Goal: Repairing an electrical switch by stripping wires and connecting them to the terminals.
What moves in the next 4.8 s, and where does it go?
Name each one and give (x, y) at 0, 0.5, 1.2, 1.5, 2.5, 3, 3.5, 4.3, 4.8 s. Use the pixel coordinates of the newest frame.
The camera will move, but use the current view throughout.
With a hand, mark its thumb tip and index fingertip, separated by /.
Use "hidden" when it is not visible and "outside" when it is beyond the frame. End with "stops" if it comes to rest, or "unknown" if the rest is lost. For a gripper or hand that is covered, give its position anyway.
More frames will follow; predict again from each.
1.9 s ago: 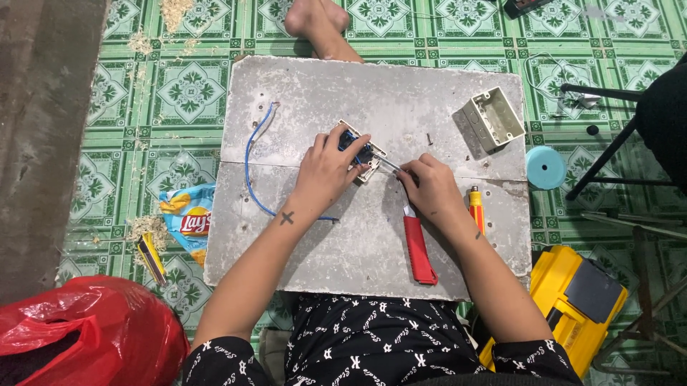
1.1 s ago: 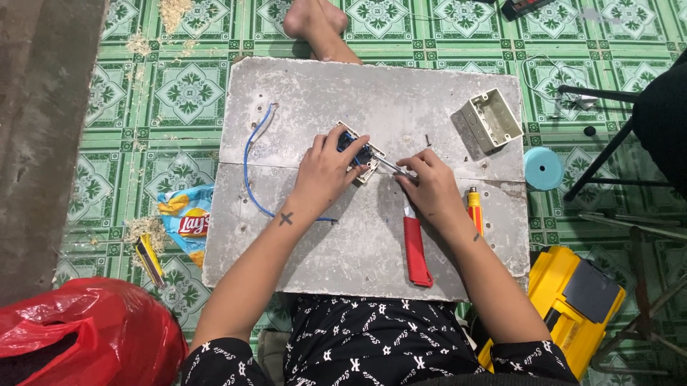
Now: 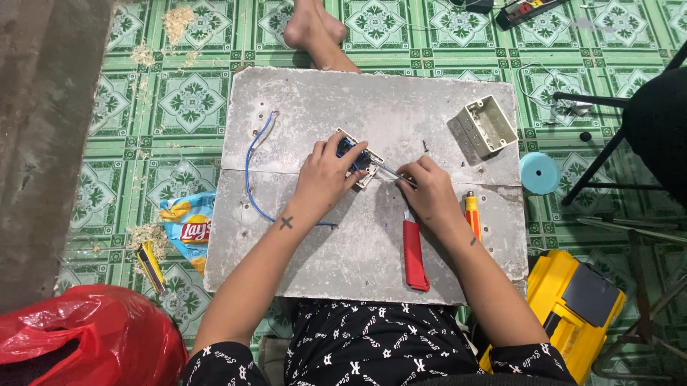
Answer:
right hand: (400, 183)/(399, 172) (398, 185)/(397, 171) (401, 184)/(400, 172) (403, 179)/(403, 174) (401, 181)/(398, 175) (402, 183)/(399, 176) (400, 181)/(396, 182) stops

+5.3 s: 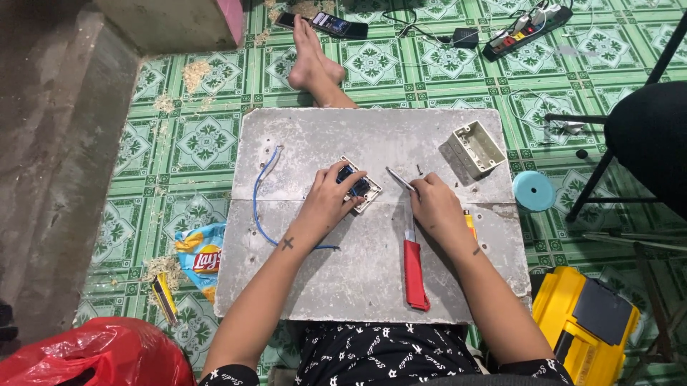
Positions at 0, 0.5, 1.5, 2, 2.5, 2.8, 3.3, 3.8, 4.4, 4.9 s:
white socket faceplate with yellow front and dark terminals: (354, 184) (367, 192) (371, 191) stops
metal screwdriver shaft: (404, 181) (402, 181) (411, 193) stops
left hand: (362, 200)/(365, 173) (371, 211)/(379, 171) (367, 211)/(370, 207) (364, 211)/(363, 201) (366, 210)/(364, 200) (366, 211)/(365, 200) (365, 210)/(365, 199) (366, 210)/(364, 200) (366, 210)/(364, 198) (372, 200)/(374, 196)
right hand: (414, 194)/(412, 186) (405, 191)/(402, 182) (371, 201)/(366, 196) (370, 201)/(365, 195) (373, 198)/(367, 191) (373, 199)/(367, 192) (372, 202)/(364, 196) (373, 203)/(365, 193) (380, 204)/(365, 193) (462, 193)/(463, 189)

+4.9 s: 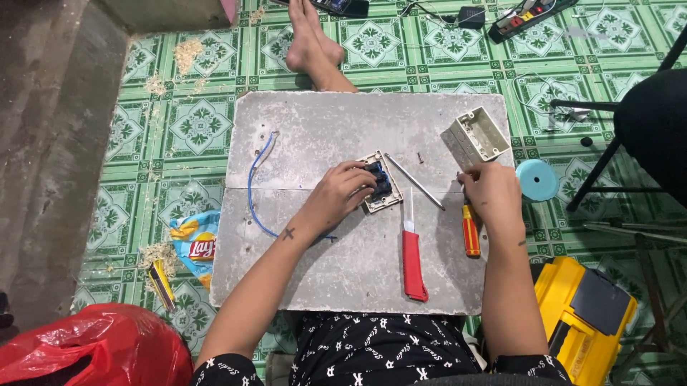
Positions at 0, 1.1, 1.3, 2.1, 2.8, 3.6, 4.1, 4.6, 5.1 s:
white socket faceplate with yellow front and dark terminals: (376, 182) (376, 183) (368, 179) (350, 170) stops
metal screwdriver shaft: (414, 181) (403, 174) (405, 176) (385, 190) (387, 190) (385, 188) (380, 190) stops
left hand: (373, 190)/(375, 185) (378, 193)/(377, 190) (368, 193)/(371, 187) (354, 178)/(356, 176) stops
right hand: (465, 182)/(467, 178) (418, 187)/(418, 181) (420, 189)/(423, 184) (400, 198)/(400, 189) (399, 197)/(399, 187) (397, 195)/(399, 189) (395, 198)/(395, 191) (391, 200)/(391, 191) (390, 197)/(389, 192)

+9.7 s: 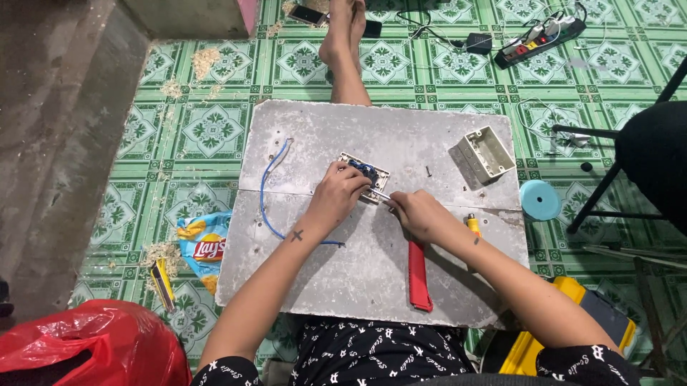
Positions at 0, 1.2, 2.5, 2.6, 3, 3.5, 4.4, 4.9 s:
white socket faceplate with yellow front and dark terminals: (362, 177) (364, 178) (362, 179) (359, 170) (313, 136) (361, 171) (406, 199) (418, 195)
beige plastic socket back box: (484, 154) (484, 154) (479, 141) (515, 131) (498, 148) (377, 204) (369, 204) (371, 203)
metal screwdriver shaft: (382, 195) (405, 189) (424, 204) stops
left hand: (368, 186)/(370, 184) (368, 185)/(370, 182) (368, 200)/(355, 160) (368, 188)/(351, 148) (336, 152)/(291, 125) (375, 189)/(346, 153) (387, 227)/(383, 175) (367, 227)/(375, 168)
right hand: (394, 204)/(395, 208) (413, 200)/(415, 194) (477, 165)/(506, 140) (502, 157)/(562, 131) (487, 158)/(526, 133) (385, 226)/(393, 198) (401, 226)/(416, 175) (412, 219)/(431, 171)

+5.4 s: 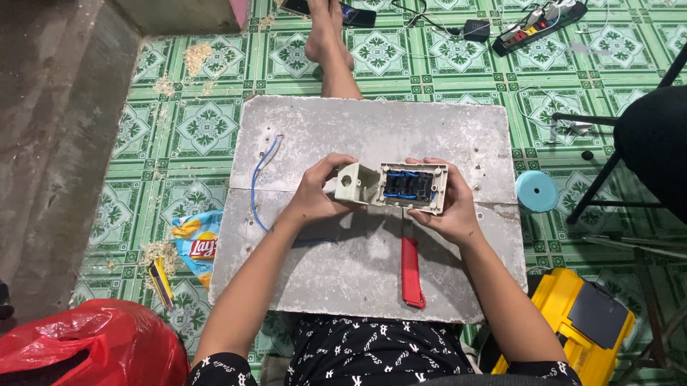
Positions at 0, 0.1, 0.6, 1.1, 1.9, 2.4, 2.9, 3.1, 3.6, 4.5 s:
white socket faceplate with yellow front and dark terminals: (412, 188) (409, 189) (386, 204) (384, 203) (376, 202) (375, 208) (379, 213) (381, 216) (382, 223) (382, 223)
beige plastic socket back box: (357, 184) (360, 184) (368, 200) (369, 202) (354, 203) (360, 212) (363, 217) (364, 219) (366, 225) (366, 226)
small dark screw: (420, 164) (420, 164) (420, 164) (420, 164) (420, 164) (420, 164) (420, 164) (420, 164) (413, 168) (389, 186)
left hand: (365, 207)/(356, 163) (365, 205)/(358, 164) (377, 220)/(375, 180) (378, 224)/(379, 181) (362, 224)/(352, 180) (354, 223)/(362, 174) (366, 206)/(371, 184) (363, 205)/(372, 188) (365, 209)/(377, 189) (367, 269)/(386, 184)
right hand: (407, 213)/(426, 160) (403, 215)/(422, 161) (383, 223)/(385, 175) (381, 221)/(382, 175) (381, 211)/(378, 194) (417, 180)/(409, 171) (426, 172)/(425, 164) (426, 174)/(424, 166) (415, 171)/(412, 167) (397, 194)/(392, 191)

